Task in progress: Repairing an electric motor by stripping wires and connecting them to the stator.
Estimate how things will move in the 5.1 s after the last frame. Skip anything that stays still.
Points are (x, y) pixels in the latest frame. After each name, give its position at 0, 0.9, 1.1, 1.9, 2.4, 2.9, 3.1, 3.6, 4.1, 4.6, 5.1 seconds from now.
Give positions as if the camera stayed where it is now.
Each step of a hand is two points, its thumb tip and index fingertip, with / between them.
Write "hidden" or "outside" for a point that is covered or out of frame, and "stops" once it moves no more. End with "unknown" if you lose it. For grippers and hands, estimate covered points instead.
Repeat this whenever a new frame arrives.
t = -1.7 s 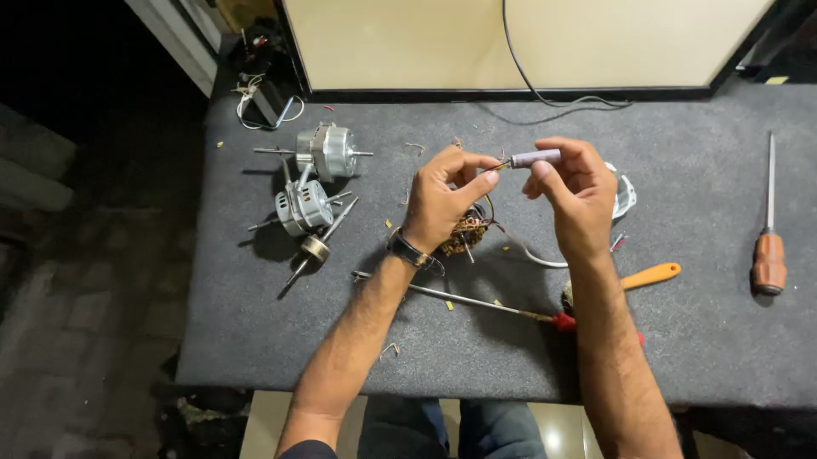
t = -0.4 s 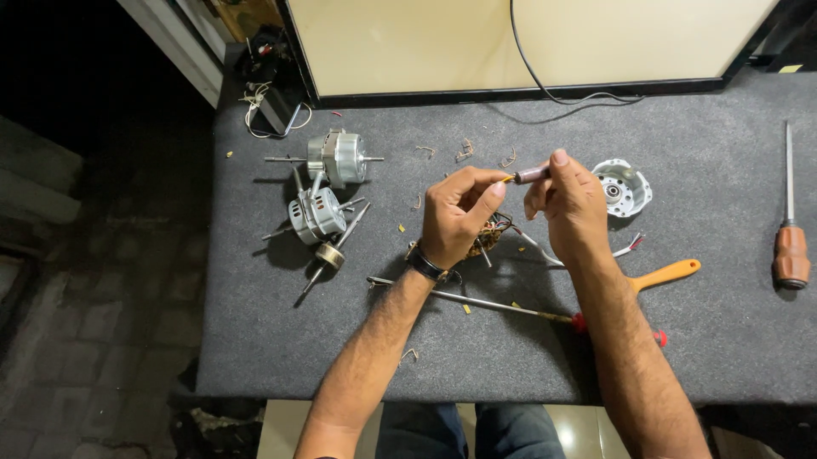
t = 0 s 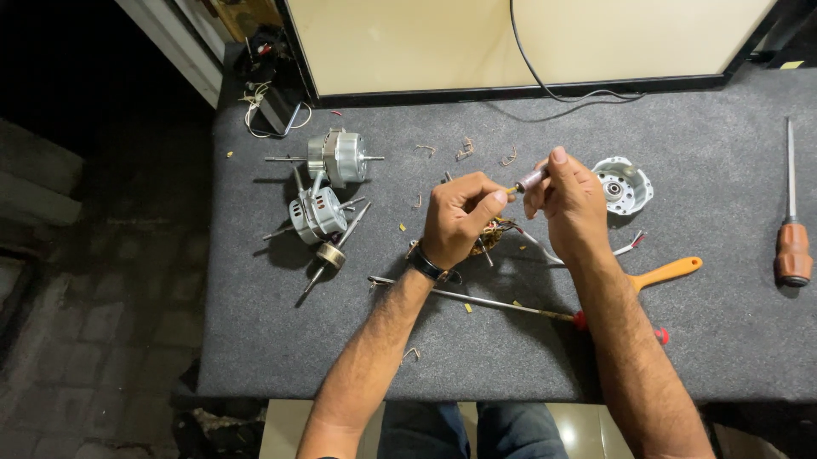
small cylindrical capacitor: (532, 180) (558, 166) (568, 165) (605, 184) (586, 193) (553, 189) (540, 187) (509, 183) (544, 157) (523, 170) (502, 168)
left hand: (504, 190)/(512, 199) (512, 201)/(522, 200) (521, 212)/(532, 198) (525, 213)/(535, 202) (520, 215)/(528, 206) (510, 193)/(509, 178) (510, 194)/(510, 179) (498, 191)/(499, 170) (492, 196)/(499, 171) (502, 180)/(520, 179) (504, 185)/(502, 163)
right hand: (557, 150)/(534, 173) (578, 145)/(572, 143) (589, 147)/(591, 138) (596, 163)/(617, 133) (587, 168)/(594, 143) (504, 212)/(512, 216) (500, 217)/(507, 216) (515, 207)/(520, 195) (572, 168)/(560, 175) (551, 197)/(550, 206) (523, 195)/(522, 208)

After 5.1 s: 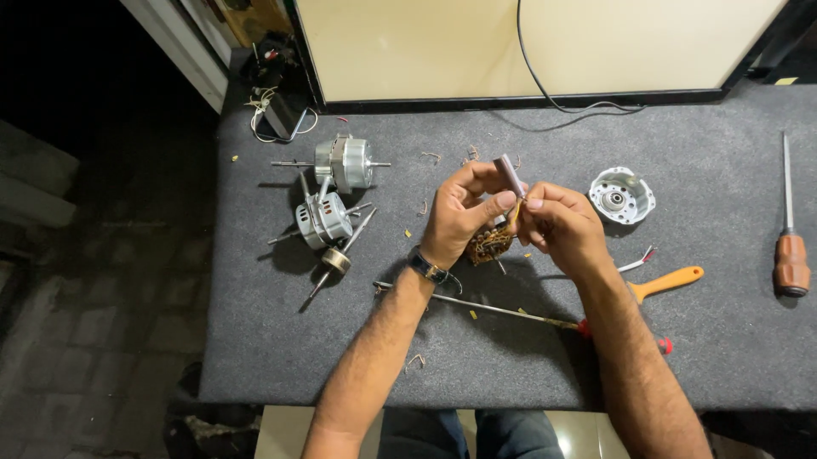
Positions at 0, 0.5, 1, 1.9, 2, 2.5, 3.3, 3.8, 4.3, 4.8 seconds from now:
left hand: (512, 193)/(510, 171) (510, 190)/(507, 177) (503, 181)/(507, 178) (504, 186)/(511, 180) (503, 184)/(509, 185) (502, 188)/(512, 190) (523, 211)/(495, 143) (507, 205)/(504, 143) (502, 200)/(503, 146) (513, 204)/(510, 150)
right hand: (530, 203)/(528, 216) (522, 201)/(522, 192) (516, 198)/(516, 193) (537, 188)/(533, 206) (531, 190)/(532, 201) (524, 191)/(518, 201) (528, 191)/(524, 191) (533, 188)/(527, 191) stops

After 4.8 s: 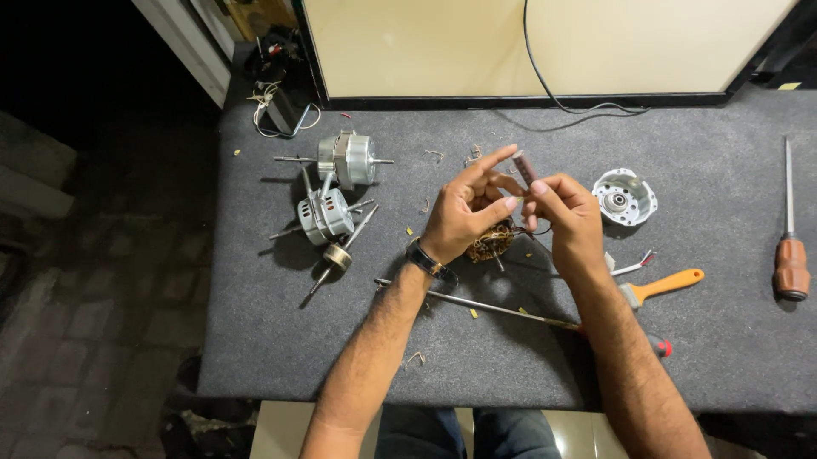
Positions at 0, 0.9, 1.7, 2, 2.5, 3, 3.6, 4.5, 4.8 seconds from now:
open motor with copper stator windings: (490, 241) (490, 241) (481, 241) (479, 244) (475, 245) (479, 244) (480, 244) (502, 248) (511, 250)
small cylindrical capacitor: (525, 171) (532, 187) (518, 196) stops
grey cable sleeve: (623, 272) (623, 272) (623, 272) (623, 272) (623, 272) (623, 272) (623, 272) (556, 270) (581, 296)
bundle of coloured lead wires: hidden (521, 236) (521, 236) (521, 236) (521, 236) (521, 236) (521, 236) (542, 259) (552, 271)
left hand: (517, 204)/(516, 149) (511, 195)/(514, 182) (494, 193)/(504, 199) (493, 195)/(503, 200) (491, 197)/(501, 203) (493, 194)/(502, 202) (492, 195)/(500, 196) (541, 257)/(534, 258) (548, 263)/(541, 263)
right hand: (535, 184)/(529, 192) (532, 183)/(531, 196) (617, 271)/(621, 269) (610, 273)/(621, 272) (601, 272)/(615, 266) (596, 269)/(615, 265) (580, 249)/(590, 240) (558, 268)/(575, 289) (583, 299)/(608, 320)

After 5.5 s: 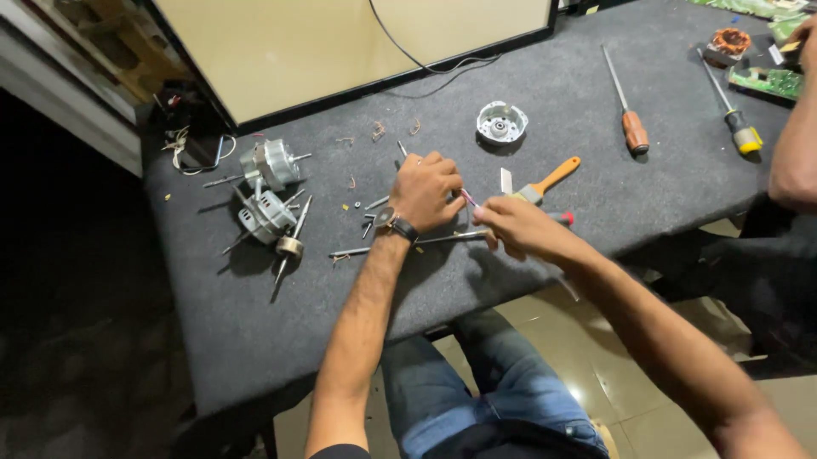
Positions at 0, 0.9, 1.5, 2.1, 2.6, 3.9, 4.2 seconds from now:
grey cable sleeve: (530, 250) (497, 260) (520, 294) (537, 288) (495, 315) (537, 303) (507, 322)
bundle of coloured lead wires: (468, 199) (463, 211) (466, 218) (466, 214) (462, 223) (466, 225) (470, 224)
left hand: (469, 195)/(456, 194) (462, 171)/(444, 181) (460, 177)/(443, 187) (436, 216)/(442, 175) (472, 241)/(486, 240) (474, 235)/(480, 246) (478, 233)/(488, 245)
right hand: (476, 210)/(476, 229) (499, 252)/(497, 274) (542, 321)/(547, 348) (562, 315)/(550, 326) (512, 351)/(494, 360) (561, 317)/(539, 321) (503, 281)/(477, 293)

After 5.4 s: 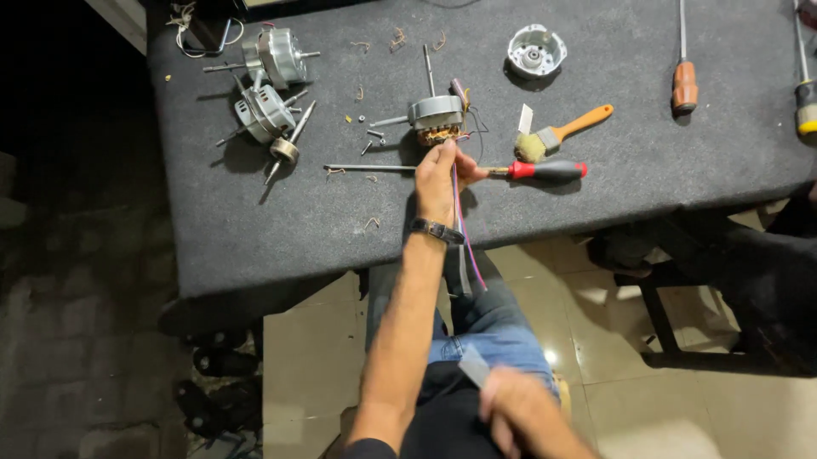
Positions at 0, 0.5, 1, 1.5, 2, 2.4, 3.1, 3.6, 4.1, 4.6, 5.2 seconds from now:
grey cable sleeve: (477, 370) (540, 102) (530, 76) stops
small utility blade: (525, 119) (525, 119) (525, 119) (525, 119) (525, 119) (524, 111) (496, 95) (497, 106) (493, 113) (500, 109) (501, 101)
bundle of coloured lead wires: (463, 231) (462, 227) (458, 238) (472, 215) (482, 138) (450, 136) (448, 147) (449, 158) (420, 182) (420, 185) (454, 184)
left hand: (451, 143)/(462, 158) (463, 147)/(471, 165) (454, 142)/(462, 157) (446, 154)/(453, 158) (482, 134)/(491, 142) (435, 122)/(455, 134) (437, 134)/(453, 139) (441, 130)/(442, 126) (405, 127)/(411, 129) (403, 137)/(411, 141) (409, 140)/(424, 130)
right hand: (488, 385)/(487, 416) (531, 109)/(544, 95) (489, 265)/(473, 258) (503, 257)/(495, 251) (557, 73)/(547, 89) (524, 117)/(537, 124) (491, 103)/(501, 85) (495, 111)/(499, 104) (495, 115)/(496, 108) (501, 111)/(503, 103) (505, 109)/(506, 99)

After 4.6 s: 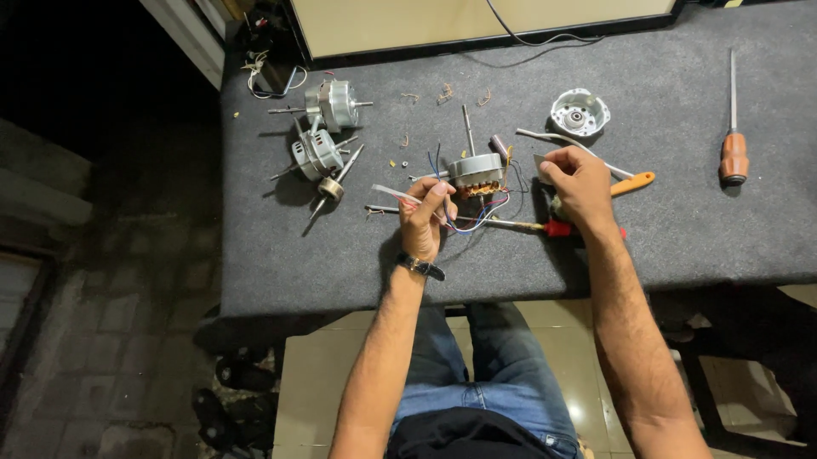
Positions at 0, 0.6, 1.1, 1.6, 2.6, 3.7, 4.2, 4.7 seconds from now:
open motor with copper stator windings: (477, 175) (477, 175) (477, 175) (477, 175) (471, 138) stops
small utility blade: (540, 163) (542, 156) (544, 158) (540, 163) (504, 110) (497, 117) (487, 134) (483, 135)
bundle of coloured lead wires: (454, 226) (488, 228) (474, 256) stops
left hand: (445, 186)/(452, 190) (451, 192)/(466, 183) (385, 217)/(458, 175) (467, 207)/(460, 152) (462, 145)/(477, 102) (455, 143)/(472, 100) stops
right hand: (541, 166)/(544, 158) (545, 164)/(547, 155) (545, 165)/(547, 156) (542, 165)/(543, 155) (512, 114)/(505, 111) (509, 118)/(503, 115) (494, 136)/(488, 132) (492, 138)/(483, 130)

